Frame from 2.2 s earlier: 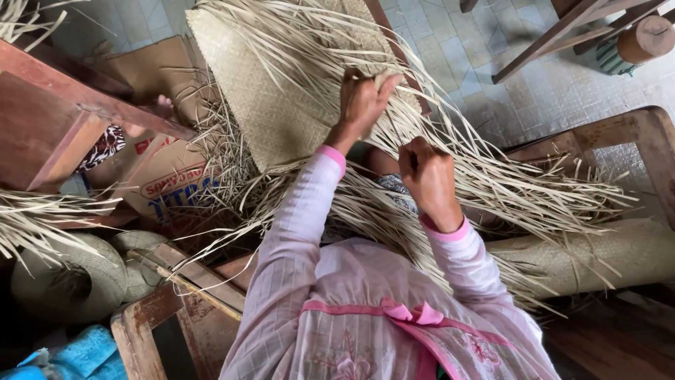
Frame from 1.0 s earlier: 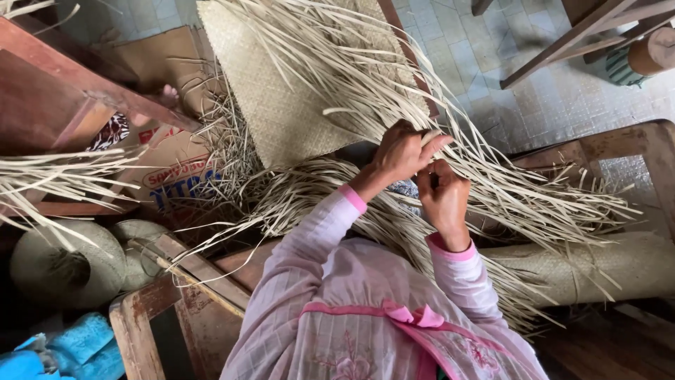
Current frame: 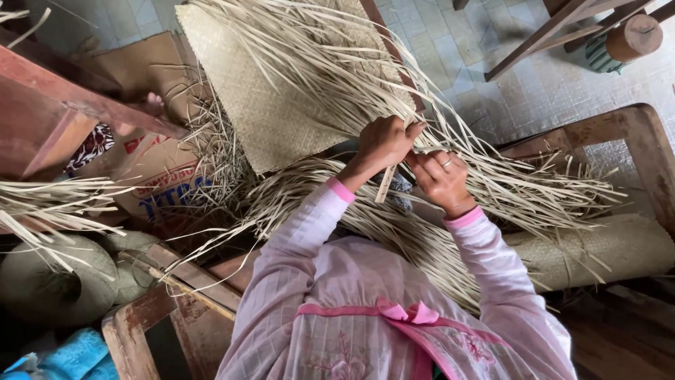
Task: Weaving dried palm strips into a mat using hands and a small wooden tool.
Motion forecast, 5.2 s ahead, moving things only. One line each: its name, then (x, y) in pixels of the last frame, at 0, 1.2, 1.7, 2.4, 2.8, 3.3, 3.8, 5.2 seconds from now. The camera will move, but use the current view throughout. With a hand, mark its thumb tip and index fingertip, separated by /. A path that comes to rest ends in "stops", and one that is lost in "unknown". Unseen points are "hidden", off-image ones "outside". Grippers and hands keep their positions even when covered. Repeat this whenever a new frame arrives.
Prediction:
small flat wooden tool: (390, 169) hidden hidden hidden hidden hidden hidden (86, 193)
dried palm strip: (413, 151) (544, 152) (604, 197) (439, 121) (421, 110) hidden hidden hidden
dried palm strip: hidden hidden hidden hidden hidden hidden (376, 188) (412, 217)
left hand: (422, 127)/(402, 143) (446, 192)/(449, 163) (172, 81)/(163, 76) (236, 9)/outside outside (279, 70)/(282, 52) (322, 166)/(330, 155) (91, 151)/(91, 155)
right hand: (409, 155)/(413, 162) (539, 154)/(541, 153) (662, 214)/(660, 216) (603, 219)/(601, 214) (598, 214)/(594, 210) (550, 197)/(546, 197) (405, 199)/(403, 191) (635, 239)/(638, 240)

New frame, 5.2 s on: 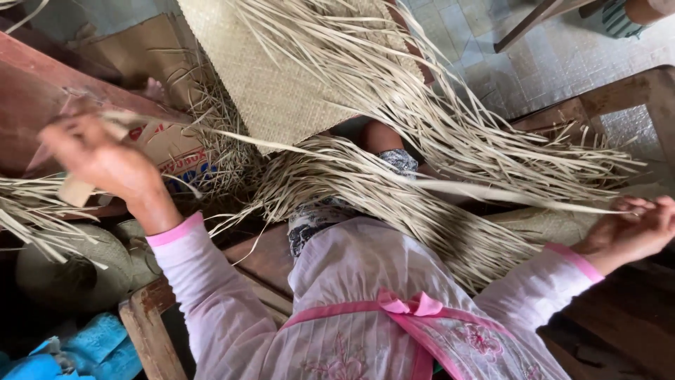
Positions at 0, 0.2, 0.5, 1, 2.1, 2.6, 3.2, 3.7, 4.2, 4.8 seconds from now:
small flat wooden tool: (90, 169) (220, 197) (359, 227) (374, 137) (415, 142) (413, 140) (350, 74) (387, 99) (416, 131) (287, 66)
dried palm strip: (422, 184) (543, 147) (442, 133) (409, 143) (414, 159) (408, 160) (368, 134) (411, 146) (410, 156) (367, 141)
left hand: (91, 125)/(91, 129) (261, 159)/(260, 139) (375, 204)/(381, 228) (387, 127)/(387, 130) (429, 143)/(402, 147) (426, 141)/(400, 148) (362, 80)/(342, 97) (402, 111)/(396, 100) (427, 137)/(408, 141) (311, 72)/(304, 87)
right hand: (658, 202)/(661, 202) (542, 154)/(535, 150) (443, 135)/(435, 126) (425, 149)/(424, 153) (401, 162)/(404, 171) (401, 162)/(403, 172) (392, 170)/(390, 173) (429, 164)/(428, 171) (401, 159)/(404, 171) (422, 191)/(413, 196)

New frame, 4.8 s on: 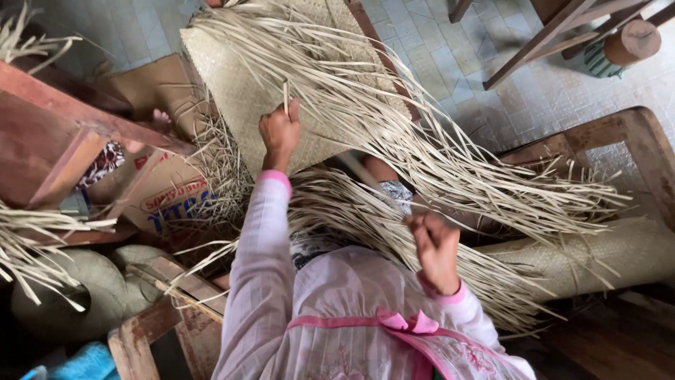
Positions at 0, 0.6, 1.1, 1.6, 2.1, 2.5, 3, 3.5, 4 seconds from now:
small flat wooden tool: (286, 100) (393, 196) (409, 180) (395, 165) (352, 128) (337, 123) (395, 173) (397, 176) (350, 139)
dried palm strip: (359, 171) (402, 190) (401, 188) (389, 188) (360, 177) (370, 189) (397, 188) (401, 187) (388, 170)
left hand: (308, 106)/(301, 120) (403, 183)/(400, 184) (416, 181)/(398, 177) (403, 174)/(385, 175) (365, 135)/(349, 148) (351, 123)/(341, 139) (412, 178)/(391, 181) (411, 179)/(393, 181) (372, 143)/(368, 146)
right hand: (409, 220)/(400, 225) (407, 193)/(401, 186) (406, 193)/(405, 199) (384, 193)/(388, 198) (381, 206)/(380, 205) (412, 201)/(411, 199) (396, 196)/(395, 198) (395, 194)/(397, 198) (398, 184)/(398, 189)

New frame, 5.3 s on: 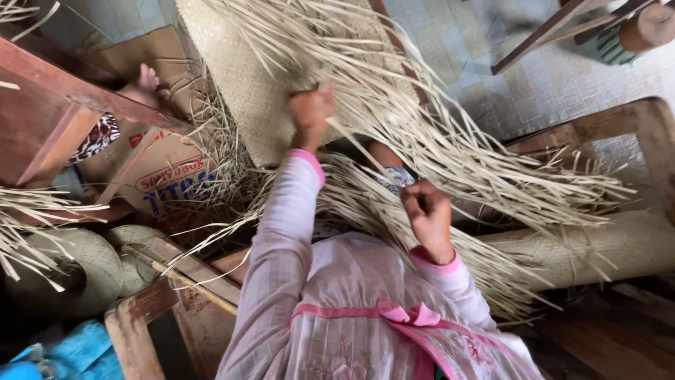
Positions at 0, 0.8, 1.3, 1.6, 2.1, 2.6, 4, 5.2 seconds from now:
small flat wooden tool: (320, 84) (419, 142) (362, 83) (375, 101) (466, 205) hidden (373, 140) (394, 136)
dried palm strip: (361, 150) (405, 166) (385, 146) (449, 136) (536, 153) (511, 183) (315, 137) (387, 154)
left hand: (337, 83)/(333, 88) (434, 146)/(410, 151) (371, 84)/(355, 98) (383, 106)/(384, 118) (471, 227)/(479, 215) (396, 142)/(406, 138) (383, 143)/(362, 157) (410, 128)/(394, 141)
right hand: (404, 185)/(401, 187) (398, 168)/(402, 176) (398, 183)/(396, 188) (449, 137)/(441, 141) (611, 122)/(608, 117) (590, 217)/(564, 211) (475, 379)/(407, 312) (392, 164)/(389, 166)

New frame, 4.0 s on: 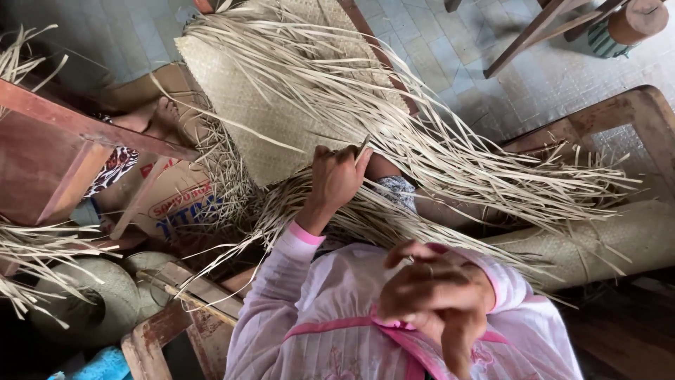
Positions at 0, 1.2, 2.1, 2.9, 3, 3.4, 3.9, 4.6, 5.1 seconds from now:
small flat wooden tool: (362, 150) (380, 144) (306, 103) (375, 163) (380, 151) (394, 160) (349, 132) (370, 140) (382, 152)
dried palm strip: (306, 152) (377, 162) (356, 170) (386, 168) (386, 176) (394, 179) (377, 189) (387, 173) (387, 187)
left hand: (371, 152)/(354, 168) (393, 135)/(382, 149) (318, 103)/(307, 117) (396, 145)/(378, 168) (395, 149)/(381, 168) (406, 165)/(390, 174) (360, 130)/(350, 149) (376, 144)/(363, 157) (392, 152)/(379, 166)
right hand: (456, 369)/(391, 309) (384, 172)/(381, 174) (418, 223)/(414, 230) (394, 181)/(391, 179) (388, 183)/(392, 179) (392, 188)/(394, 191) (409, 212)/(409, 216) (399, 191)/(406, 180) (391, 194)/(393, 208)

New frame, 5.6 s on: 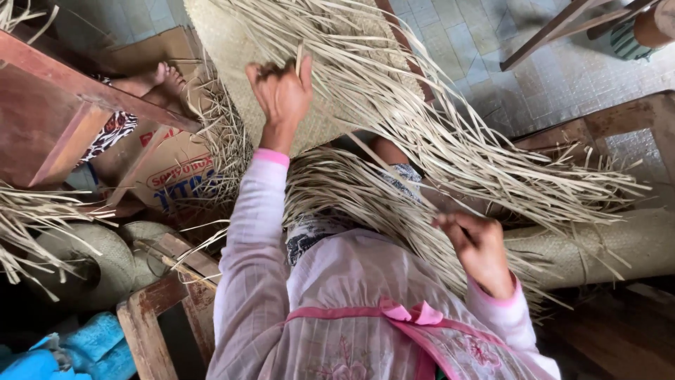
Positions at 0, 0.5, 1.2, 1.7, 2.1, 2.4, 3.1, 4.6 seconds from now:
small flat wooden tool: (299, 61) (418, 188) (380, 137) (325, 92) (398, 140) (392, 130) (395, 174) (364, 124)
dried palm strip: (374, 160) (404, 187) (387, 182) (399, 152) (390, 168) (388, 168) (400, 185) (378, 169)
left hand: (312, 55)/(304, 72) (422, 185)/(413, 184) (396, 136)/(382, 145) (339, 96)/(328, 119) (404, 145)/(388, 154) (399, 132)/(383, 142) (402, 160)/(389, 154) (378, 126)/(360, 144)
right hand: (447, 217)/(434, 217) (413, 194)/(419, 202) (411, 199)/(409, 206) (487, 192)/(494, 190) (389, 175)/(389, 180) (393, 173)/(390, 182) (414, 180)/(407, 185) (424, 193)/(440, 171)

